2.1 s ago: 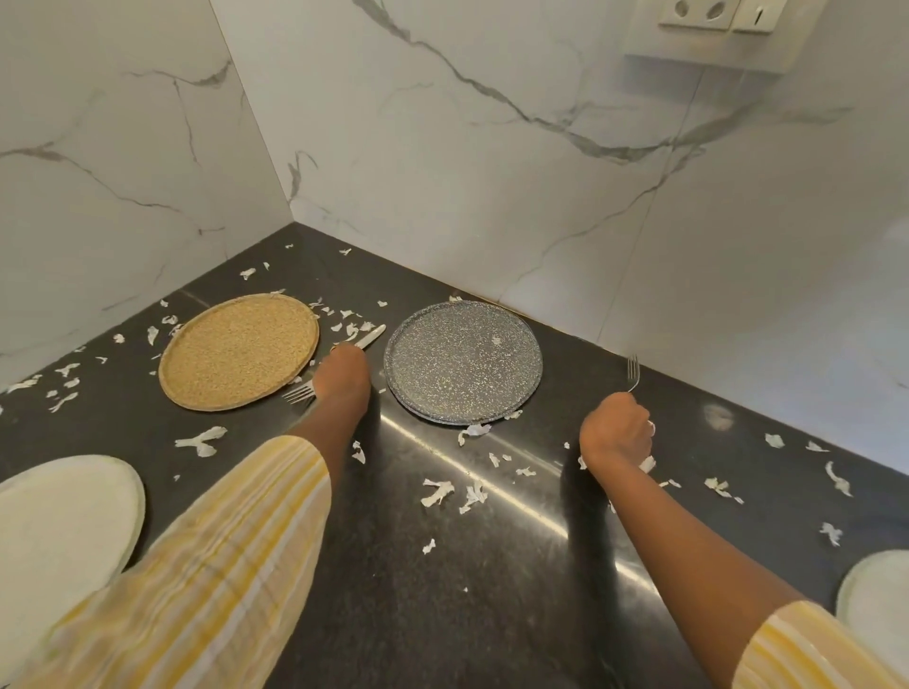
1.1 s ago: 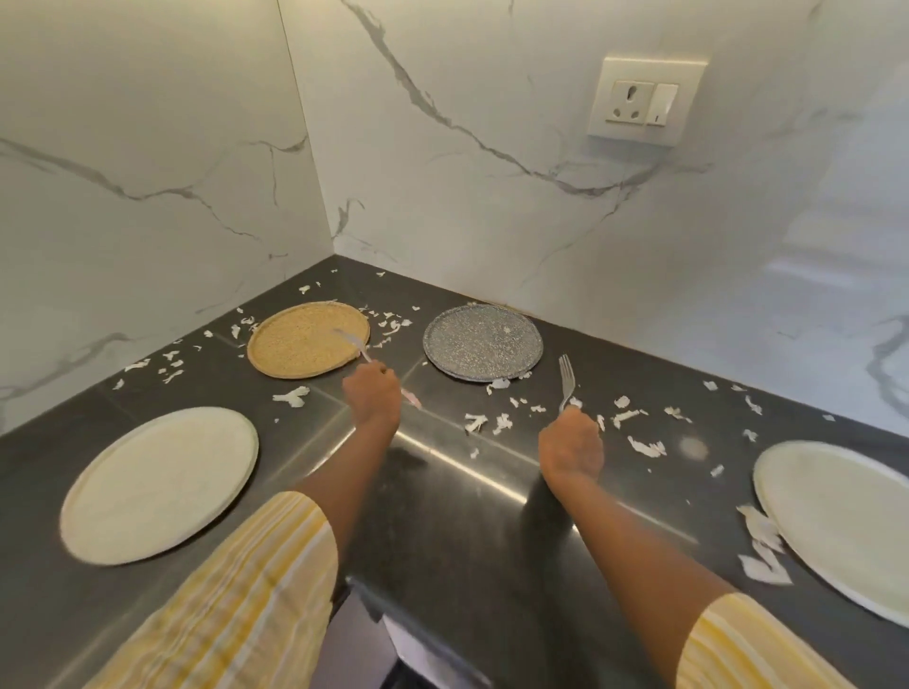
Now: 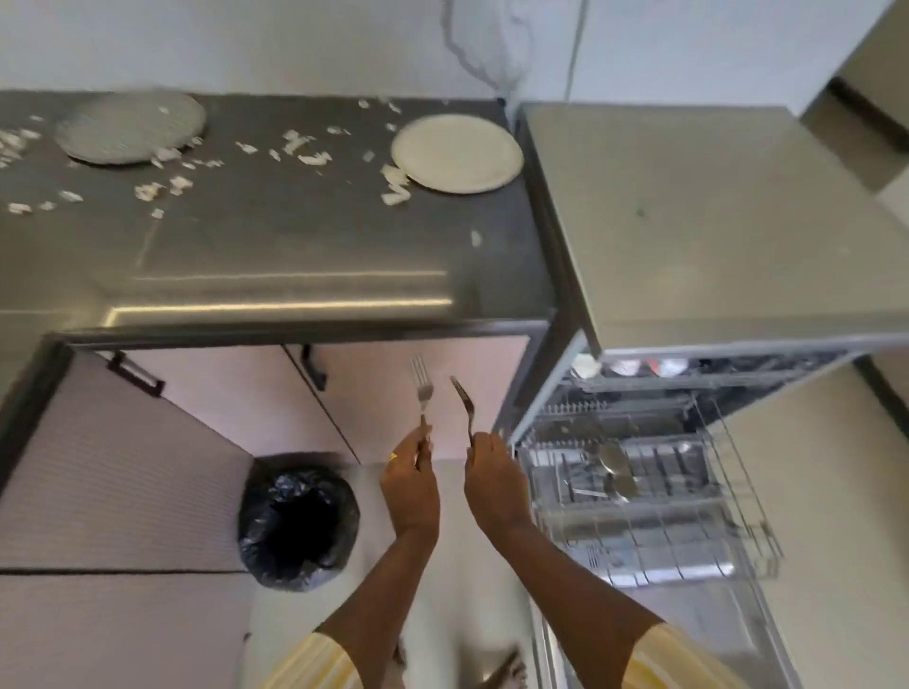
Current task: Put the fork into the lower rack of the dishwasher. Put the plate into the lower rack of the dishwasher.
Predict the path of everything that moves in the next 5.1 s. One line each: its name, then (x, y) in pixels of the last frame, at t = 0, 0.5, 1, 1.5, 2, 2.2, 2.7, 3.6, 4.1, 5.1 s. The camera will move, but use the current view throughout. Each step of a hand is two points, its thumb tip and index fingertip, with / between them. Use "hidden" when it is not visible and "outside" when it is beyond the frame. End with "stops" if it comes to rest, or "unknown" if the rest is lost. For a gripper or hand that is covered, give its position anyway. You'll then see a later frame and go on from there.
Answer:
steel fork with long flat handle: (423, 409) (622, 480) (671, 458) (671, 455) (677, 460) (677, 460) (672, 461) hidden hidden hidden
small steel fork: (469, 412) (662, 504) (716, 500) (687, 470) (682, 471) (682, 470) (684, 471) hidden hidden hidden
left hand: (427, 444)/(424, 428) (606, 502)/(609, 489) (654, 465)/(656, 456) (655, 454)/(658, 452) (662, 460)/(661, 464) (666, 458)/(665, 464) (650, 452)/(647, 451) (586, 498)/(579, 470) (386, 464)/(370, 437) (317, 187)/(296, 169)
right hand: (468, 465)/(468, 460) (662, 528)/(655, 524) (693, 500)/(689, 504) (675, 471)/(661, 467) (670, 465)/(656, 460) (670, 468)/(656, 463) (676, 472)/(661, 471) (591, 527)/(602, 505) (443, 461)/(437, 454) (446, 184)/(456, 193)

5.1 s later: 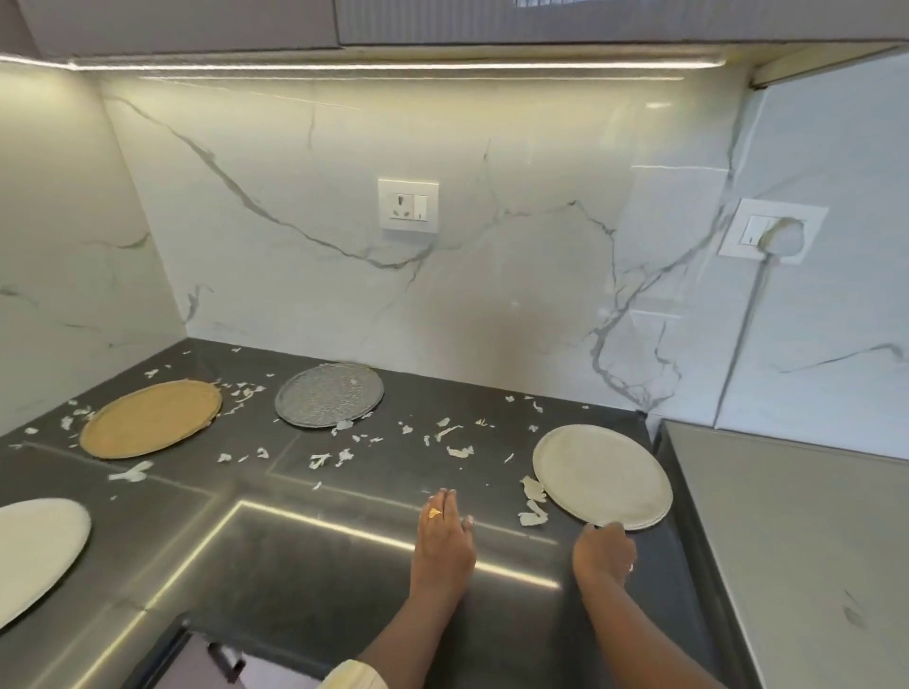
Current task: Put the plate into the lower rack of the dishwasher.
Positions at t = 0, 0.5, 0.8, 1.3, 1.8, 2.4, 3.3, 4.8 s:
cream round plate: (602, 476) (595, 453) (580, 435) (464, 430) (356, 480) (320, 573) outside outside
white round plate: (31, 554) (31, 554) (31, 554) (31, 554) outside outside outside outside
left hand: (464, 512)/(448, 484) (472, 498)/(461, 484) (469, 490)/(460, 473) (269, 528)/(261, 513) (28, 599)/(7, 605) outside outside outside
right hand: (596, 534)/(604, 541) (614, 484)/(611, 496) (595, 452)/(601, 459) (495, 465)/(500, 453) (381, 516)/(395, 503) (353, 599)/(366, 588) outside outside

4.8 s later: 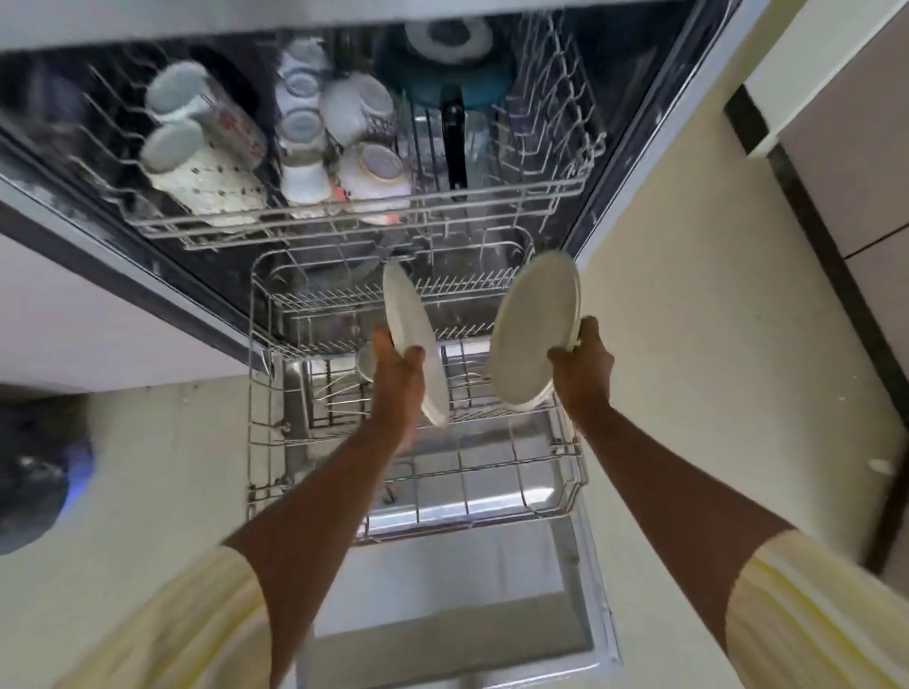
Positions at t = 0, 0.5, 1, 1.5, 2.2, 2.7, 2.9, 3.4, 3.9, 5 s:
cream round plate: (534, 330) (514, 276) (505, 270) (505, 274) (514, 265) (510, 276) stops
white round plate: (416, 342) (433, 297) (436, 290) (461, 267) (479, 270) (461, 274) (465, 272) (484, 271) (475, 289) (475, 289)
left hand: (417, 352)/(404, 335) (441, 315)/(424, 288) (445, 304)/(430, 282) (473, 298)/(456, 257) (502, 322)/(492, 267) (473, 322)/(449, 281) (471, 322)/(451, 277) (505, 316)/(492, 268) (419, 403)/(420, 359) outside
right hand: (554, 355)/(567, 338) (533, 290)/(540, 259) (530, 284)/(530, 247) (514, 279)/(533, 254) (518, 299)/(517, 284) (520, 298)/(521, 291) (520, 299)/(520, 292) (524, 317)/(519, 301) (473, 399)/(465, 371) outside

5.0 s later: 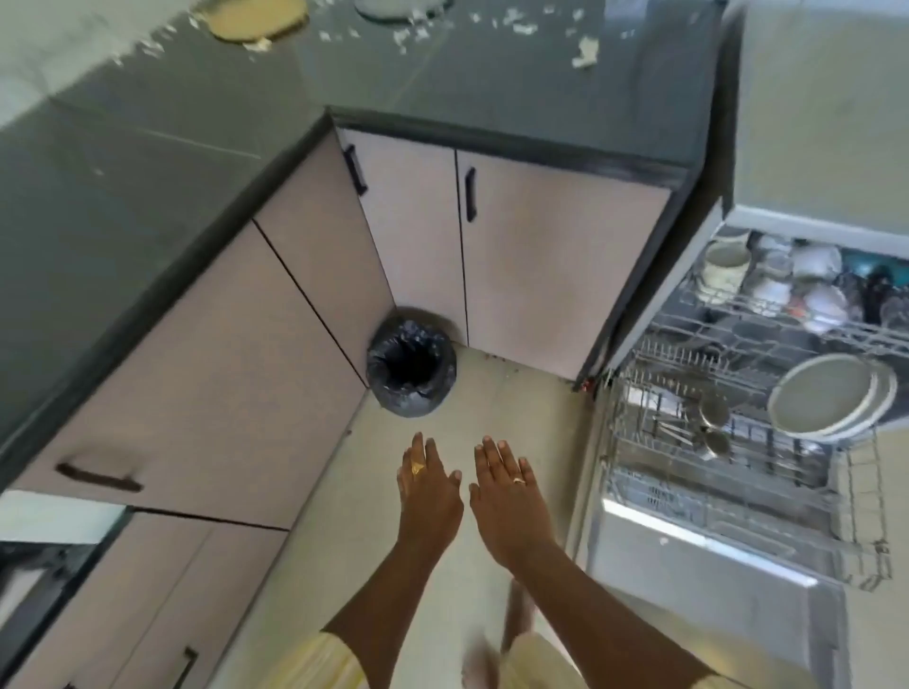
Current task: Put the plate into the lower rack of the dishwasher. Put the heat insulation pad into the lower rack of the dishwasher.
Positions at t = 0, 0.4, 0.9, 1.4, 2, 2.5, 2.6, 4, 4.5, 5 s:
tan round heat insulation pad: (256, 17) (256, 17) (256, 17) (256, 17) (259, 15) outside outside outside (380, 105) (491, 318)
grey speckled round heat insulation pad: (402, 7) (402, 7) (402, 7) (402, 7) outside outside outside outside (455, 112) (551, 356)
left hand: (453, 462)/(423, 430) (398, 292)/(363, 267) (328, 129)/(297, 106) (279, 55)/(263, 35) (285, 23)/(283, 29) outside outside outside (368, 123)/(360, 126) (481, 340)/(470, 341)
right hand: (478, 493)/(484, 477) (428, 326)/(435, 282) (379, 127)/(394, 137) (371, 37)/(387, 32) (388, 4)/(385, 9) unknown

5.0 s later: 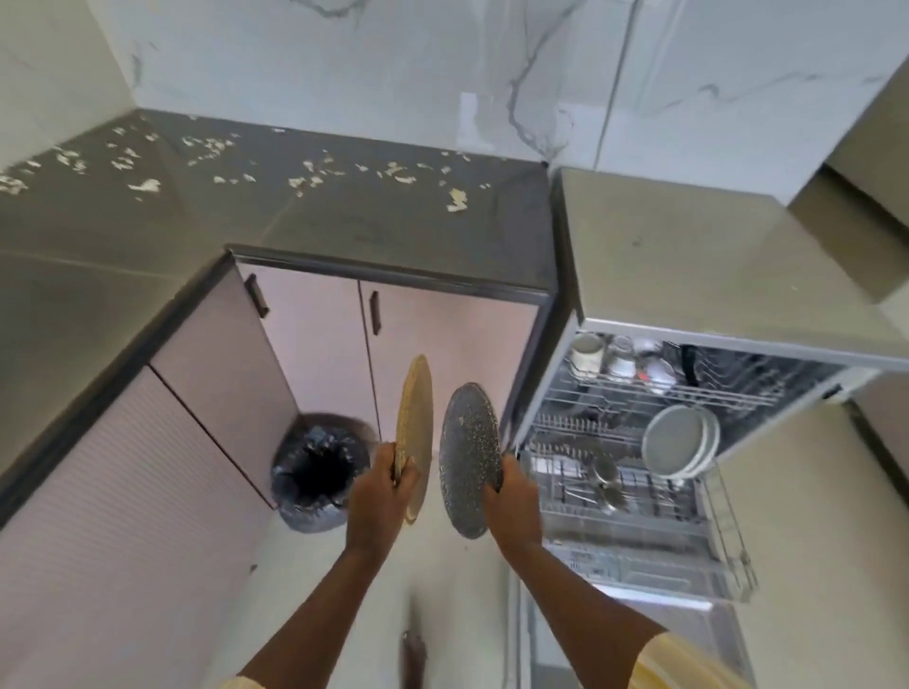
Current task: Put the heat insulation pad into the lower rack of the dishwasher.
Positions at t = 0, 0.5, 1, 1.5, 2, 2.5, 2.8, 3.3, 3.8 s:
tan round heat insulation pad: (415, 438) (595, 509) (664, 466) (656, 432) (662, 424) (662, 423) (662, 417) (655, 424) (661, 427)
grey speckled round heat insulation pad: (470, 459) (673, 519) (698, 456) (676, 429) (665, 432) stops
left hand: (409, 461)/(399, 464) (576, 513)/(576, 512) (652, 466)/(642, 464) (645, 439)/(641, 431) (654, 426)/(651, 419) (655, 429)/(650, 422) (656, 435)/(652, 428) (651, 438)/(642, 432) (655, 445)/(648, 437)
right hand: (487, 473)/(488, 473) (694, 549)/(691, 542) (713, 472)/(714, 466) (690, 435)/(691, 429) (676, 441)/(680, 437) (682, 455)/(685, 459) stops

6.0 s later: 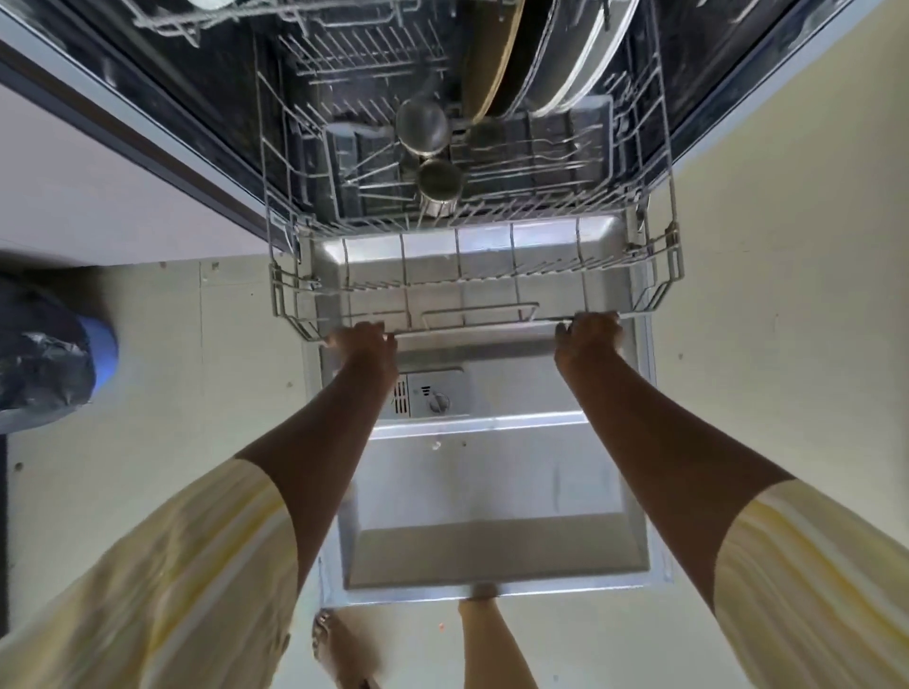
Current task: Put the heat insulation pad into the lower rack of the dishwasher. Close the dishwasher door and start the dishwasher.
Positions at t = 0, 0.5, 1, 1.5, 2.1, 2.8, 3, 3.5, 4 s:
wire lower dishwasher rack: (469, 170) (458, 98) (459, 98) (459, 98) (459, 98) (459, 98) (459, 98) hidden hidden
steel dishwasher door: (486, 419) (486, 419) (486, 419) (486, 419) (486, 419) (491, 492) (513, 502) (570, 179) outside
right hand: (560, 316)/(568, 307) (573, 195)/(572, 184) (562, 217)/(556, 210) (515, 428)/(503, 435) (576, 593)/(547, 579) (641, 675)/outside outside unknown

